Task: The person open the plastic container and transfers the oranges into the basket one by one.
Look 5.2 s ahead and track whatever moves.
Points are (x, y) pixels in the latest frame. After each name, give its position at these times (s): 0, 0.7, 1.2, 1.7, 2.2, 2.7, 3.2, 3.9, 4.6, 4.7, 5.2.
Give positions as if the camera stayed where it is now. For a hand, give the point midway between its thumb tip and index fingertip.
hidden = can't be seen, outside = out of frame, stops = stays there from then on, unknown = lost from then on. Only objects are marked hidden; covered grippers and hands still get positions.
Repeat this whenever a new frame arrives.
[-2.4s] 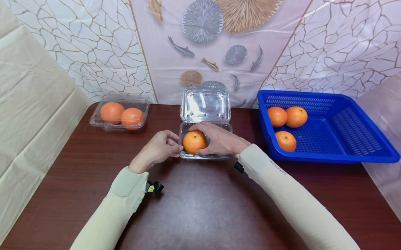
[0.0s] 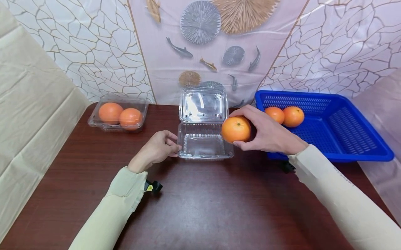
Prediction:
yellowish orange: (236, 130) (261, 125) (277, 121) (291, 121) (301, 125) (306, 129) (303, 134) stops
right hand: (235, 132) (260, 125) (276, 121) (290, 120) (301, 122) (305, 126) (304, 130) (305, 132) (299, 123) (297, 122) (283, 124)

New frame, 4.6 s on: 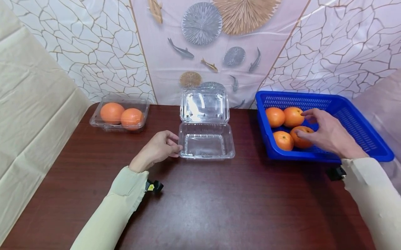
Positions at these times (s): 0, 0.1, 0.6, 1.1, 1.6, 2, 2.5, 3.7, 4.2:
left hand: (184, 144) (184, 144) (183, 143) (180, 140) (166, 129) (144, 120) (122, 115) (106, 109) (105, 111)
right hand: (300, 123) (297, 122) (283, 124) (264, 127) (227, 127) (196, 128) (167, 127) (142, 119) (140, 121)

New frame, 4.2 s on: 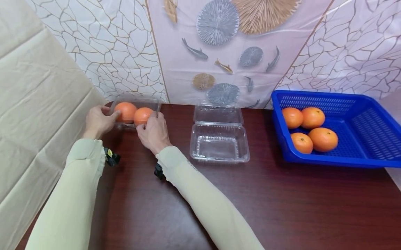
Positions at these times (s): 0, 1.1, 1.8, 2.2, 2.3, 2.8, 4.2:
clear plastic clamshell container: (135, 113) (143, 114) (164, 117) (179, 119) (184, 119) (207, 126) (219, 140)
reddish orange: (143, 116) (154, 117) (176, 121) (193, 123) (198, 124) (220, 131) (232, 145)
reddish orange: (125, 112) (132, 114) (151, 117) (166, 118) (171, 119) (193, 125) (207, 139)
left hand: (120, 111) (126, 111) (146, 116) (160, 118) (165, 119) (186, 124) (201, 140)
right hand: (153, 120) (160, 127) (185, 125) (204, 124) (209, 125) (232, 130) (243, 145)

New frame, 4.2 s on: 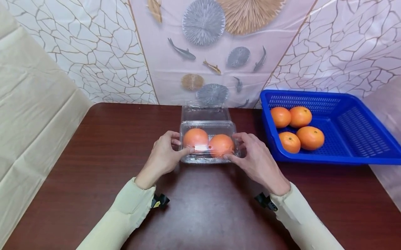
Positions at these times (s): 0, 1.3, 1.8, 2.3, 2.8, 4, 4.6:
left hand: (190, 142) (195, 146) (192, 147) (192, 147) (196, 156) (194, 147) (193, 145)
right hand: (232, 146) (234, 145) (234, 147) (236, 147) (238, 149) (238, 148) (241, 133)

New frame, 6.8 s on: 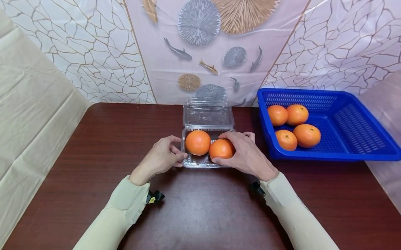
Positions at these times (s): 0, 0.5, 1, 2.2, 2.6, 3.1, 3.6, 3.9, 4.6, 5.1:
reddish orange: (221, 150) (223, 148) (224, 147) (253, 146) (267, 138) (285, 130) (302, 118) (303, 116) (298, 120) (292, 126)
right hand: (219, 149) (219, 147) (220, 149) (250, 146) (264, 138) (281, 126) (299, 114) (302, 111) (296, 114) (292, 121)

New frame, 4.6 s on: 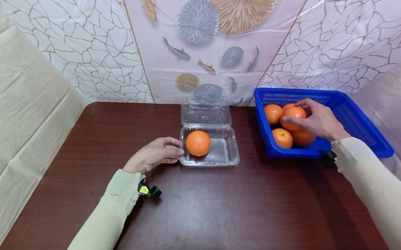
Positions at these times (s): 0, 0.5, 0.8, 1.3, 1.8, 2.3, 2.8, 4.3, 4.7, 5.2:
reddish orange: (294, 119) (289, 124) stops
right hand: (292, 113) (288, 119) (287, 121) (291, 115) (287, 111) (266, 117) (241, 132) (200, 145) (196, 146) (201, 146)

